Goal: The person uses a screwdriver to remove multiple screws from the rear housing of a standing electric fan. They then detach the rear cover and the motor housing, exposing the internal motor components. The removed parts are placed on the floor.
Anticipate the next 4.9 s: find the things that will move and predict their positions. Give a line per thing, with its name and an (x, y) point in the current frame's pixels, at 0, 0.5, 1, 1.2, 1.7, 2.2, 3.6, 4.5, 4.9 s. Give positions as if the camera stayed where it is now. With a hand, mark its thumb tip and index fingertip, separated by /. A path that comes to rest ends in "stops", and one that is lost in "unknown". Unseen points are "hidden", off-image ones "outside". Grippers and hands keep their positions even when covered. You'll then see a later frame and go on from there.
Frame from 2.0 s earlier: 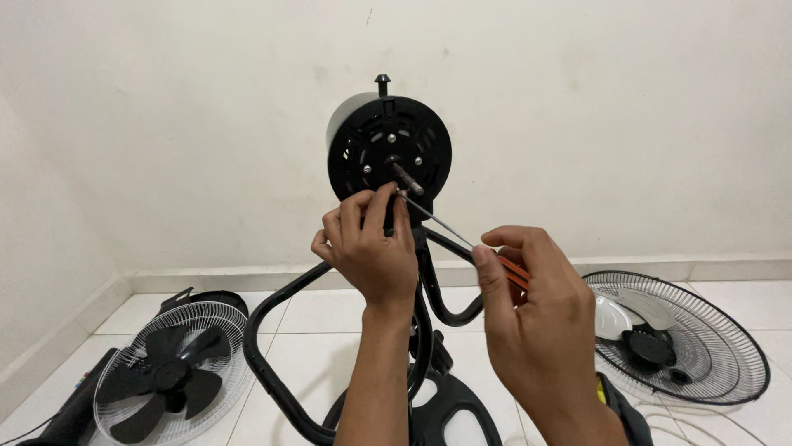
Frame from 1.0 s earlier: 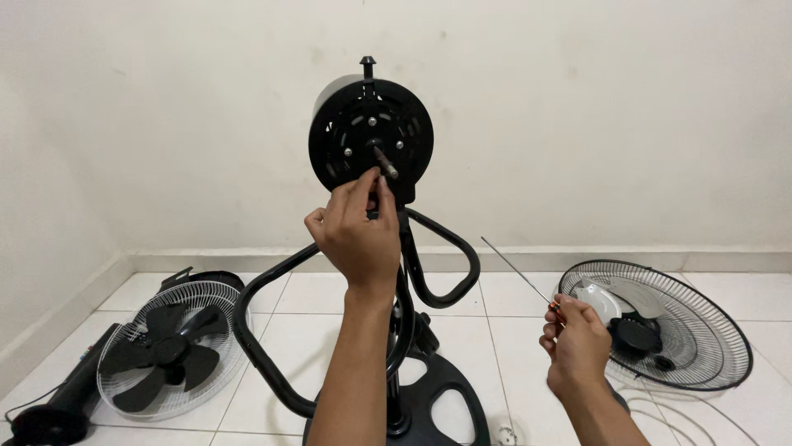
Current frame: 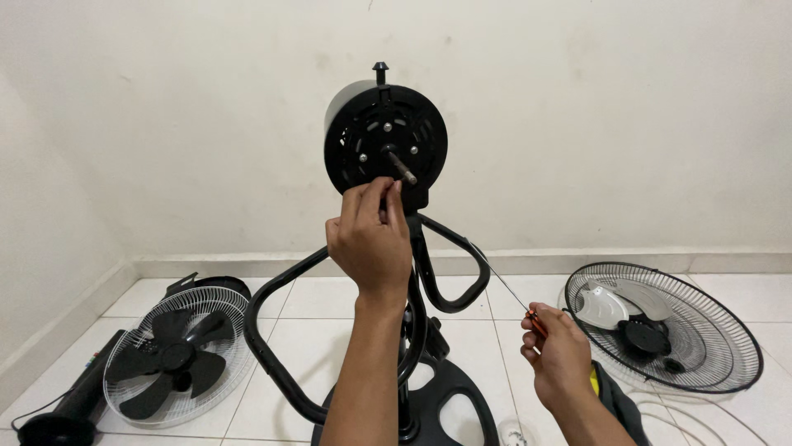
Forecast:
orange-handled screwdriver: (528, 312) (613, 325) (655, 384) (647, 380) (625, 329) (621, 238) (432, 227) (436, 233) (427, 240)
small silver screw: (395, 181) (551, 245) hidden hidden hidden hidden hidden hidden hidden
left hand: (396, 184)/(392, 186) (548, 257)/(541, 241) (549, 402)/(541, 406) (537, 417)/(530, 416) (567, 339)/(541, 354) (372, 223)/(349, 213) (340, 188)/(343, 167) (346, 192)/(346, 169) (348, 194)/(349, 170)
right hand: (540, 311)/(532, 311) (628, 324)/(617, 322) (670, 396)/(656, 390) (660, 386)/(645, 383) (641, 328)/(625, 328) (639, 250)/(633, 237) (436, 244)/(441, 220) (439, 251)/(444, 225) (431, 256)/(437, 231)

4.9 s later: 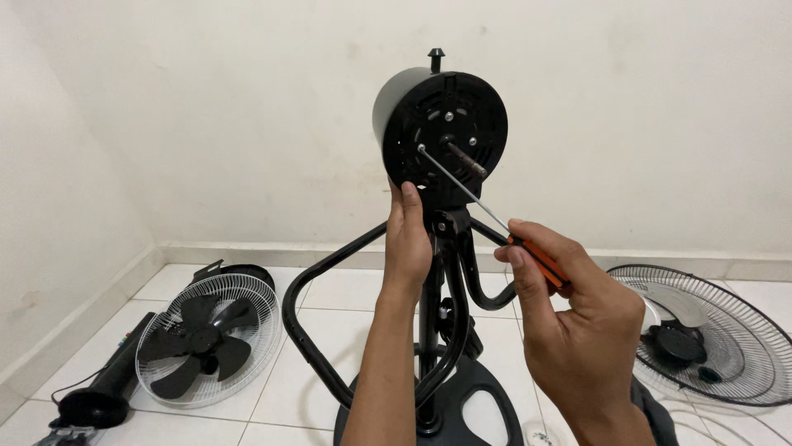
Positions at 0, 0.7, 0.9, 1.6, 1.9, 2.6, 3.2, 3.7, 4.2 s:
orange-handled screwdriver: (510, 235) (511, 232) (514, 230) (479, 203) (486, 203) (464, 205) (468, 225) (468, 226) (456, 212)
left hand: (410, 185)/(406, 162) (410, 183)/(404, 159) (409, 183)/(403, 158) (406, 185)/(405, 160) (403, 184)/(395, 156) (402, 184)/(389, 160) (403, 186)/(393, 164) (446, 175)/(449, 151) (424, 169)/(411, 142)
right hand: (515, 252)/(520, 226) (514, 247)/(520, 222) (521, 246)/(523, 221) (483, 219)/(495, 224) (482, 224)/(487, 207) (459, 214)/(482, 209) (455, 232)/(440, 229) (462, 236)/(453, 208) (465, 255)/(458, 228)

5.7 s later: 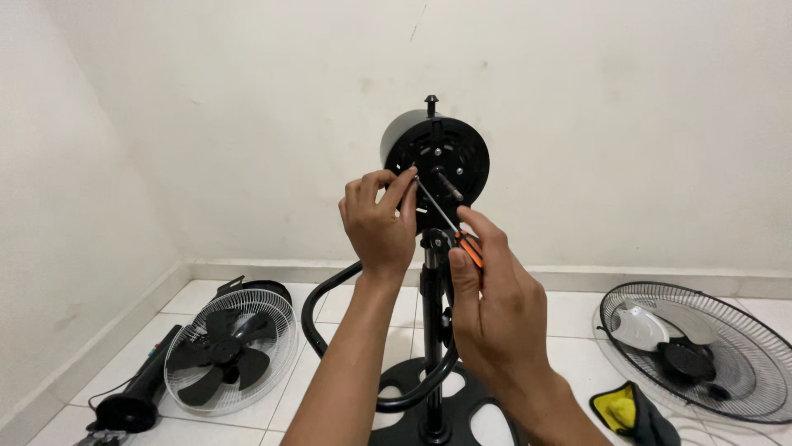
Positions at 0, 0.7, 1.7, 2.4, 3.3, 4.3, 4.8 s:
orange-handled screwdriver: (459, 234) (450, 215) (569, 363) (618, 351) stops
small silver screw: (416, 177) (427, 189) (414, 180) (426, 179) stops
left hand: (414, 185)/(413, 169) (421, 184)/(418, 179) (424, 186)/(411, 184) (430, 182)/(419, 182) (427, 188)/(423, 197) (426, 183)/(420, 180) (424, 184)/(422, 190)
right hand: (456, 249)/(457, 217) (462, 246)/(453, 230) (587, 363)/(577, 345) (634, 350)/(623, 336) (646, 355)/(632, 341) stops

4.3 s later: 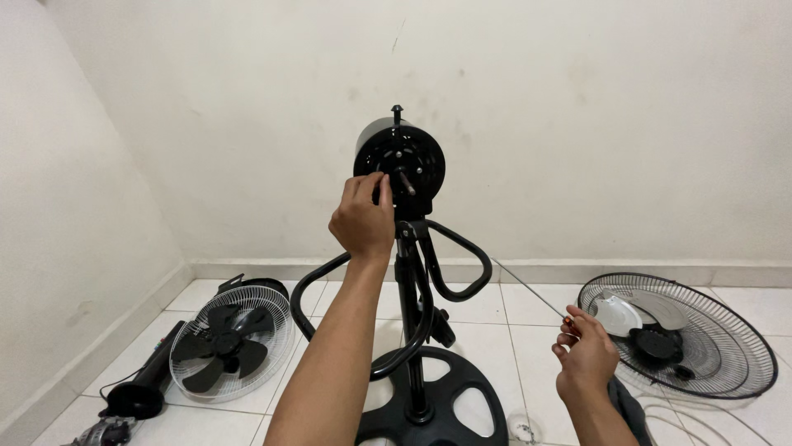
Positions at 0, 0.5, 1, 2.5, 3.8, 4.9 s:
orange-handled screwdriver: (563, 317) (563, 319) (565, 320) (662, 351) (579, 303) (476, 218)
small silver screw: (384, 175) (383, 177) (386, 177) (547, 409) hidden hidden
left hand: (383, 177)/(379, 176) (383, 179)/(382, 184) (386, 180)/(383, 180) (544, 403)/(543, 405) (403, 255)/(398, 251) (420, 286)/(386, 250)
right hand: (578, 321)/(568, 310) (576, 322)/(566, 311) (579, 321)/(570, 311) (679, 353)/(663, 344) (597, 305)/(594, 302) (472, 223)/(479, 212)

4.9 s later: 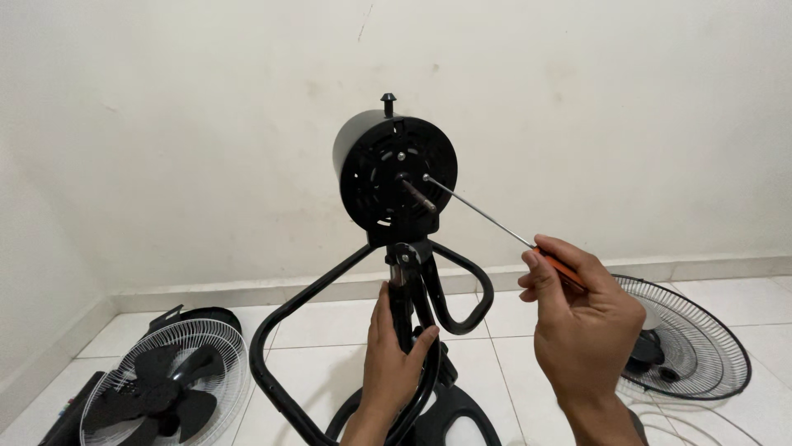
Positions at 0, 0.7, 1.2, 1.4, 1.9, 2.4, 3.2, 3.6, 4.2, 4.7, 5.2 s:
orange-handled screwdriver: (535, 248) (533, 225) (524, 221) (497, 215) (516, 205) (538, 208) (532, 220) (541, 228) (549, 210) (591, 260) (554, 337)
black fan motor housing: (396, 170) (396, 170) (396, 170) (396, 170) (391, 166) (398, 171) (398, 171) (398, 171) (413, 159) (423, 173) (430, 167)
left hand: (436, 329)/(384, 282) (438, 330)/(388, 284) (441, 326)/(390, 280) (442, 325)/(389, 278) (442, 326)/(390, 276) (441, 330)/(389, 277) (442, 332)/(386, 281) (434, 270)/(405, 240) (426, 175)/(438, 175) (440, 185)/(442, 188) (449, 170)/(439, 174)
right hand: (532, 256)/(537, 239) (527, 229)/(533, 217) (530, 224)/(530, 215) (514, 230)/(507, 225) (530, 217)/(520, 207) (546, 206)/(538, 206) (548, 218)/(548, 206) (558, 218)/(560, 200) (554, 215)/(547, 201) (612, 264)/(593, 259) (573, 340)/(557, 334)

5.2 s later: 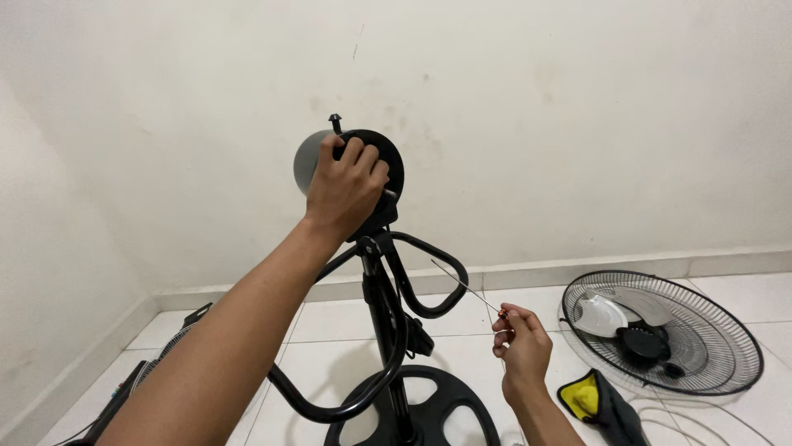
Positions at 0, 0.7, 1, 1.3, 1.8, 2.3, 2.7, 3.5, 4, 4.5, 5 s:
orange-handled screwdriver: (499, 312) (502, 303) (502, 301) (525, 277) (510, 314) (508, 316) (508, 316) (507, 315) (481, 219) (464, 220) (460, 216)
left hand: (381, 172)/(372, 175) (380, 179)/(375, 174) (385, 184)/(379, 176) (381, 177)/(377, 177) (380, 191)/(376, 174) (383, 192)/(369, 176) (383, 181)/(378, 175) (388, 177)/(382, 178) (382, 182)/(376, 147) (381, 183)/(377, 151) (384, 184)/(382, 159)
right hand: (515, 314)/(502, 309) (519, 305)/(505, 301) (517, 301)/(506, 297) (542, 277)/(530, 275) (526, 313)/(513, 312) (522, 311)/(510, 311) (521, 312)/(509, 312) (520, 308)/(510, 310) (488, 226)/(487, 217) (476, 221)/(470, 219) (467, 212)/(468, 214)

